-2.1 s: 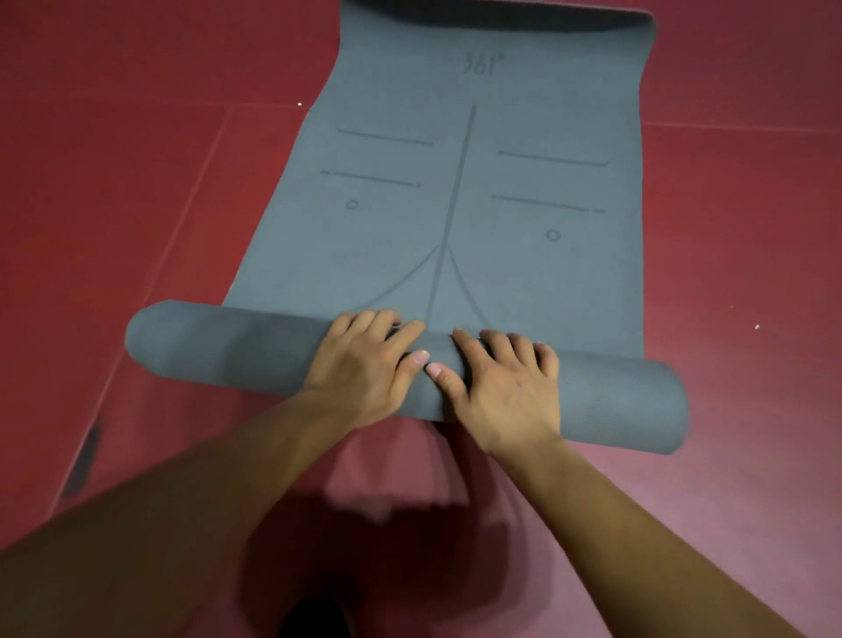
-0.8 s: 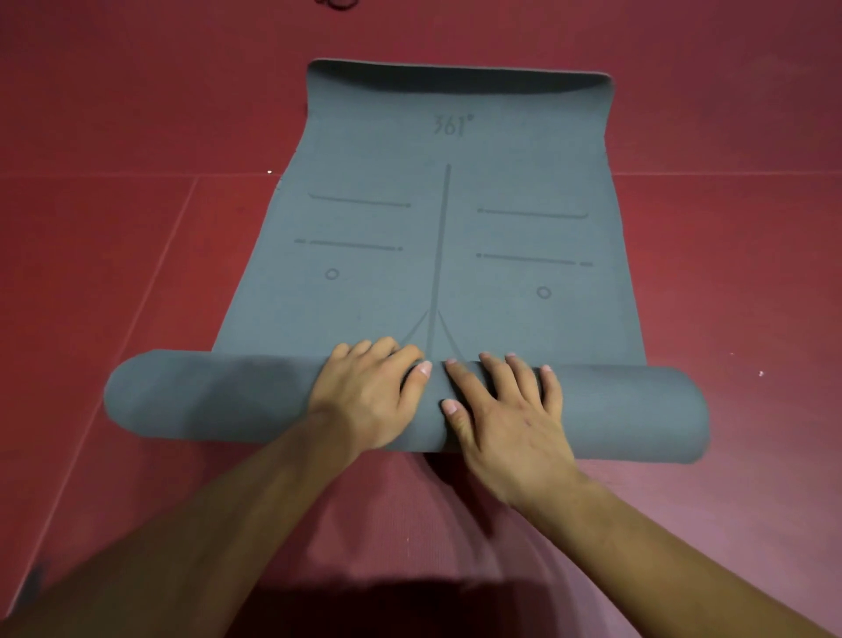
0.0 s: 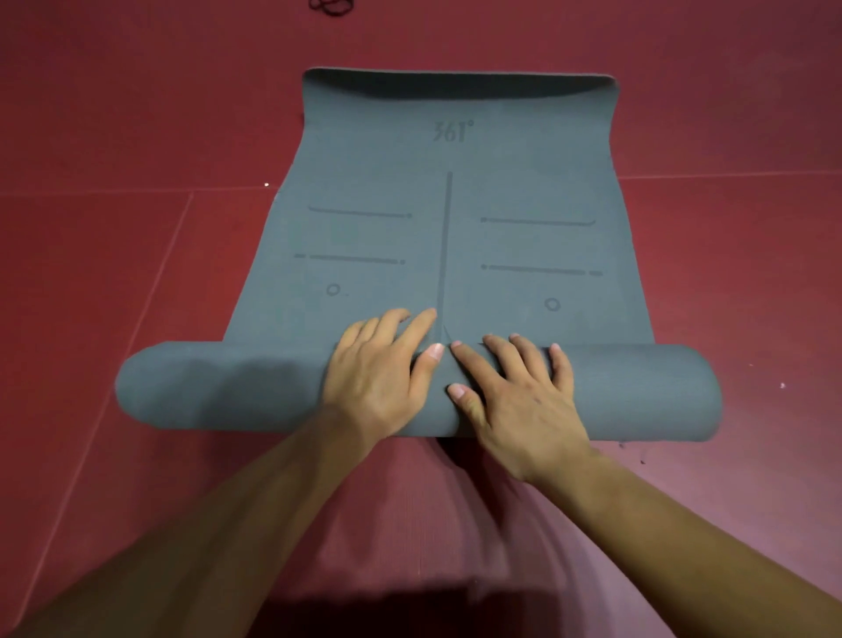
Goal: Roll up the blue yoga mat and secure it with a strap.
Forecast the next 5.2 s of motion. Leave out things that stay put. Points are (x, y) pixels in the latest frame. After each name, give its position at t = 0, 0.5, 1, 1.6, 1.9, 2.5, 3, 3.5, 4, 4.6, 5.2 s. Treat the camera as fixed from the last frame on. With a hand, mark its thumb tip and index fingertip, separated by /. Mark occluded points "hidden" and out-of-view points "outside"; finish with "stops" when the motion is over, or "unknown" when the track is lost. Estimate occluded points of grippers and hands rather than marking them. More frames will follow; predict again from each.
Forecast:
blue-gray yoga mat: (437, 279) (432, 264) (415, 233) (418, 214) (425, 209) (429, 194) (437, 181) (449, 161) (457, 146) (460, 125) (450, 114)
left hand: (430, 349)/(422, 326) (434, 335)/(422, 319) (434, 300)/(416, 307) (437, 278)/(418, 280) (435, 245)/(424, 258) (427, 222)/(418, 224) (429, 210)/(418, 208) (434, 180)/(429, 163) (439, 163)/(429, 146) (436, 130)/(434, 131) (430, 113)/(426, 120)
right hand: (454, 382)/(457, 347) (446, 373)/(468, 330) (446, 330)/(466, 282) (457, 262)/(470, 251) (442, 272)/(464, 255) (444, 246)/(469, 234) (453, 237)/(473, 210) (467, 214)/(482, 187) (474, 189)/(488, 161) (462, 130)/(480, 122) (464, 101)/(482, 100)

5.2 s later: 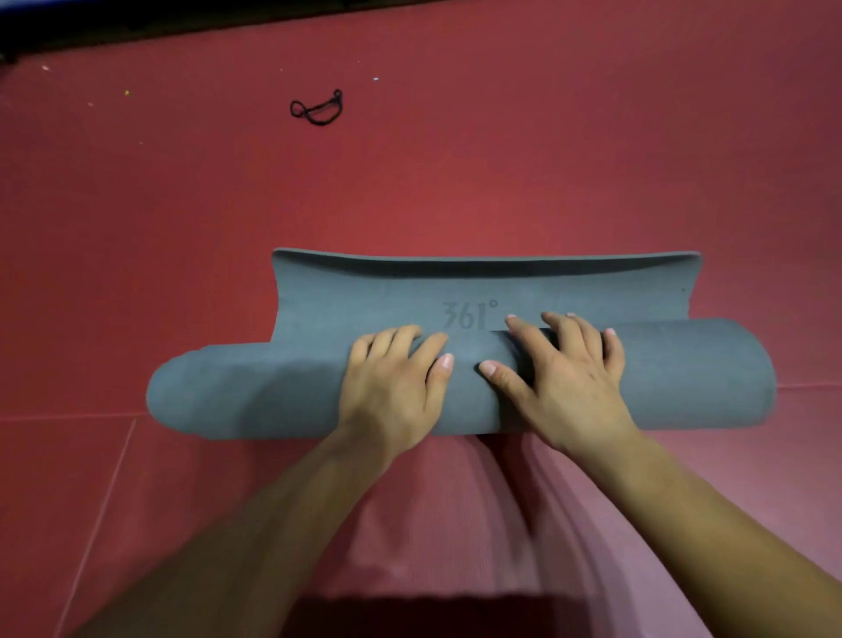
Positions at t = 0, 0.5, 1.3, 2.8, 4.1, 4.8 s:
blue-gray yoga mat: (467, 353) (462, 335) (452, 311) (469, 363) (439, 362) (457, 362)
left hand: (437, 354)/(432, 342) (449, 340)/(439, 320) (449, 260)/(448, 233) (484, 380)/(461, 332) (586, 338)/(619, 298) (699, 353)/(690, 321)
right hand: (487, 364)/(512, 319) (488, 336)/(510, 305) (476, 269)/(498, 239) (507, 394)/(545, 325) (625, 379)/(658, 332) (707, 373)/(753, 435)

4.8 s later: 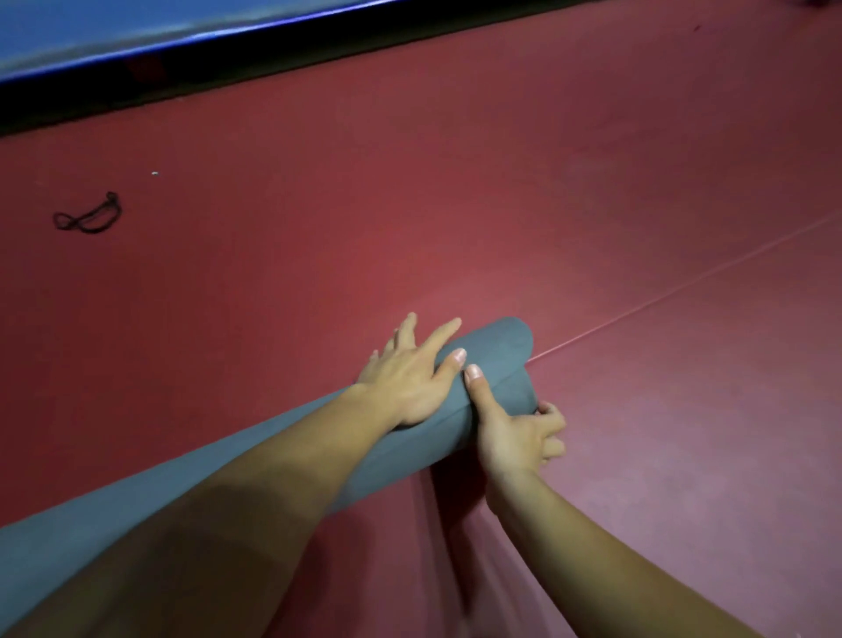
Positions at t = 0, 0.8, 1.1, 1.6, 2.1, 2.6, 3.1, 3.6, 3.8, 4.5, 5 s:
blue-gray yoga mat: (263, 441) (221, 466) (227, 498) (265, 491) (123, 398) outside outside (12, 222) (30, 239) (25, 238) outside
black elastic strap loop: (89, 216) (89, 216) (89, 216) (89, 216) (89, 216) (89, 216) (89, 216) (89, 216) (89, 216) (55, 197) (100, 157)
left hand: (460, 355)/(456, 328) (383, 415)/(371, 377) (382, 479)/(358, 393) (329, 521)/(334, 402) (164, 444)/(172, 303) outside outside (19, 176)/(26, 182) (31, 183)/(23, 181) (20, 175)/(16, 175) (63, 180)/(57, 138)
right hand: (467, 369)/(529, 401) (462, 371)/(448, 334) (385, 477)/(382, 379) (382, 505)/(351, 392) (235, 426)/(227, 310) outside (44, 204)/(39, 159) (40, 204)/(81, 196) (59, 168)/(67, 169) (62, 194)/(73, 197) (109, 154)/(114, 160)

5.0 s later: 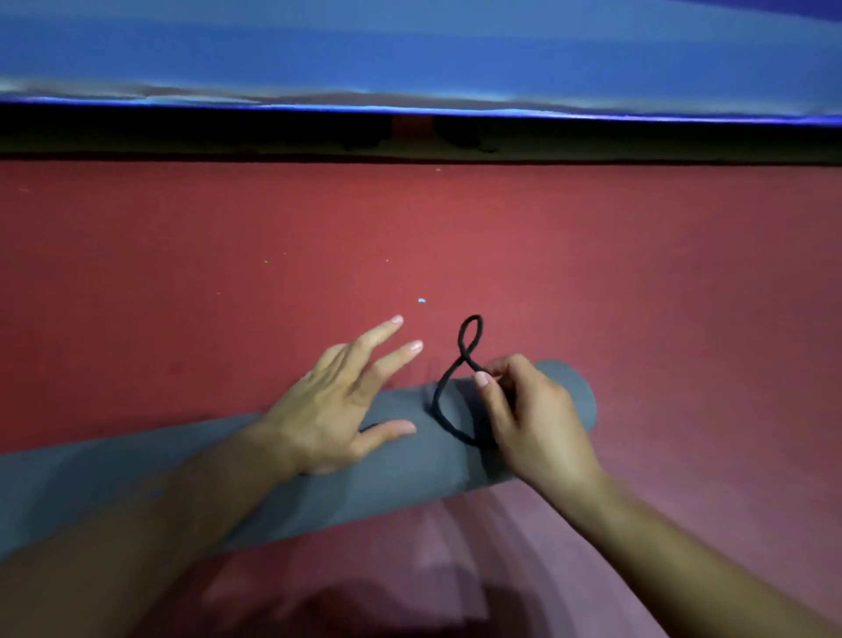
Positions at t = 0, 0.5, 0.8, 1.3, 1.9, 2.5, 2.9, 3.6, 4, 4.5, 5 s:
blue-gray yoga mat: (270, 480) (296, 452) (339, 441) (355, 431) (357, 411) hidden hidden hidden hidden hidden hidden
black elastic strap loop: (460, 375) (498, 416) (525, 425) (530, 424) (521, 361) hidden hidden hidden hidden hidden hidden
left hand: (410, 421)/(419, 340) (524, 372)/(494, 347) (548, 412)/(538, 347) (550, 368)/(535, 358) (537, 276)/(502, 306) unknown
right hand: (480, 377)/(484, 390) (522, 406)/(515, 415) (590, 409)/(584, 420) (583, 418)/(559, 436) (585, 354)/(563, 379) unknown

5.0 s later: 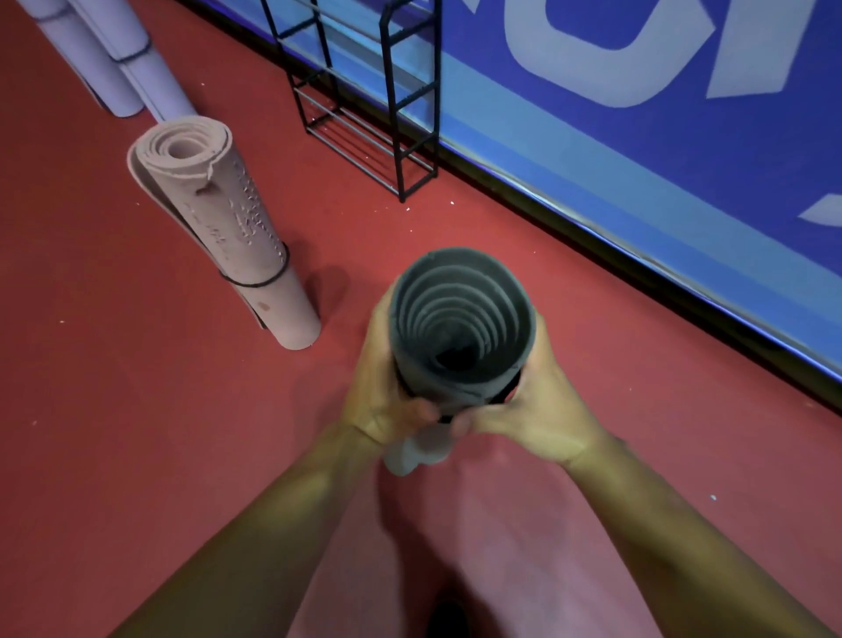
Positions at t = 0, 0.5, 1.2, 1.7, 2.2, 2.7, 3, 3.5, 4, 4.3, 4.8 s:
blue-gray yoga mat: (451, 375) (453, 405) (422, 425) (415, 440) (411, 438) (414, 432) (419, 432) (423, 433) (425, 433) (421, 432) (430, 415)
black elastic strap loop: (454, 416) (463, 423) (430, 403) (426, 405) (415, 411) (419, 415) (422, 418) (424, 433) (426, 442) (420, 441) (427, 424)
left hand: (472, 368)/(426, 288) (465, 418)/(418, 310) (424, 401)/(389, 322) (416, 410)/(374, 332) (406, 410)/(372, 335) (410, 420)/(385, 343) (412, 425)/(395, 351) (414, 438)/(394, 362) (420, 439)/(394, 366) (414, 437)/(388, 369) (419, 416)/(389, 363)
right hand: (442, 420)/(498, 279) (445, 431)/(488, 330) (423, 421)/(467, 342) (423, 429)/(456, 365) (414, 434)/(444, 376) (411, 428)/(453, 362) (413, 435)/(442, 394) (420, 442)/(448, 397) (419, 455)/(456, 388) (414, 453)/(463, 384) (423, 433)/(454, 384)

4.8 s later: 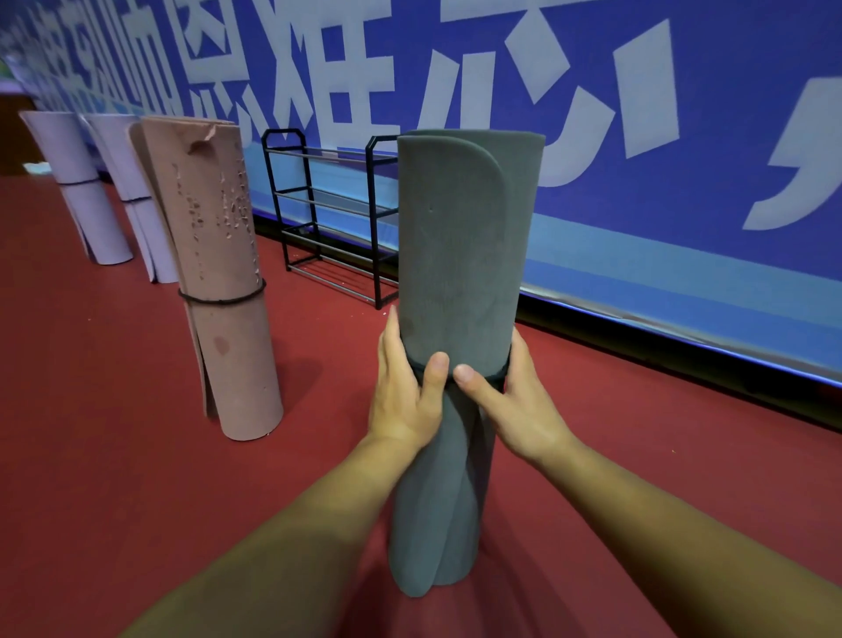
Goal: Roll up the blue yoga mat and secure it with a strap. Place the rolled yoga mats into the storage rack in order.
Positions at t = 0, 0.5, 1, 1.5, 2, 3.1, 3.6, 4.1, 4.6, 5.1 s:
blue-gray yoga mat: (455, 362) (453, 362) (458, 365) (453, 365) (453, 365) (428, 321) (414, 268) (412, 175) outside outside
black elastic strap loop: (453, 379) (454, 391) (455, 403) (453, 418) (453, 420) (437, 405) (421, 364) (403, 235) outside outside
left hand: (442, 350)/(393, 309) (452, 369)/(388, 317) (449, 392)/(391, 329) (448, 396)/(388, 329) (449, 395)/(387, 328) (417, 296)/(349, 253) (404, 236)/(341, 254) (386, 98)/(345, 141) outside outside
right hand: (452, 366)/(481, 321) (457, 374)/(489, 331) (447, 405)/(481, 338) (442, 415)/(489, 333) (441, 420)/(481, 338) (438, 286)/(486, 268) (427, 254)/(474, 270) (439, 88)/(448, 146) outside outside

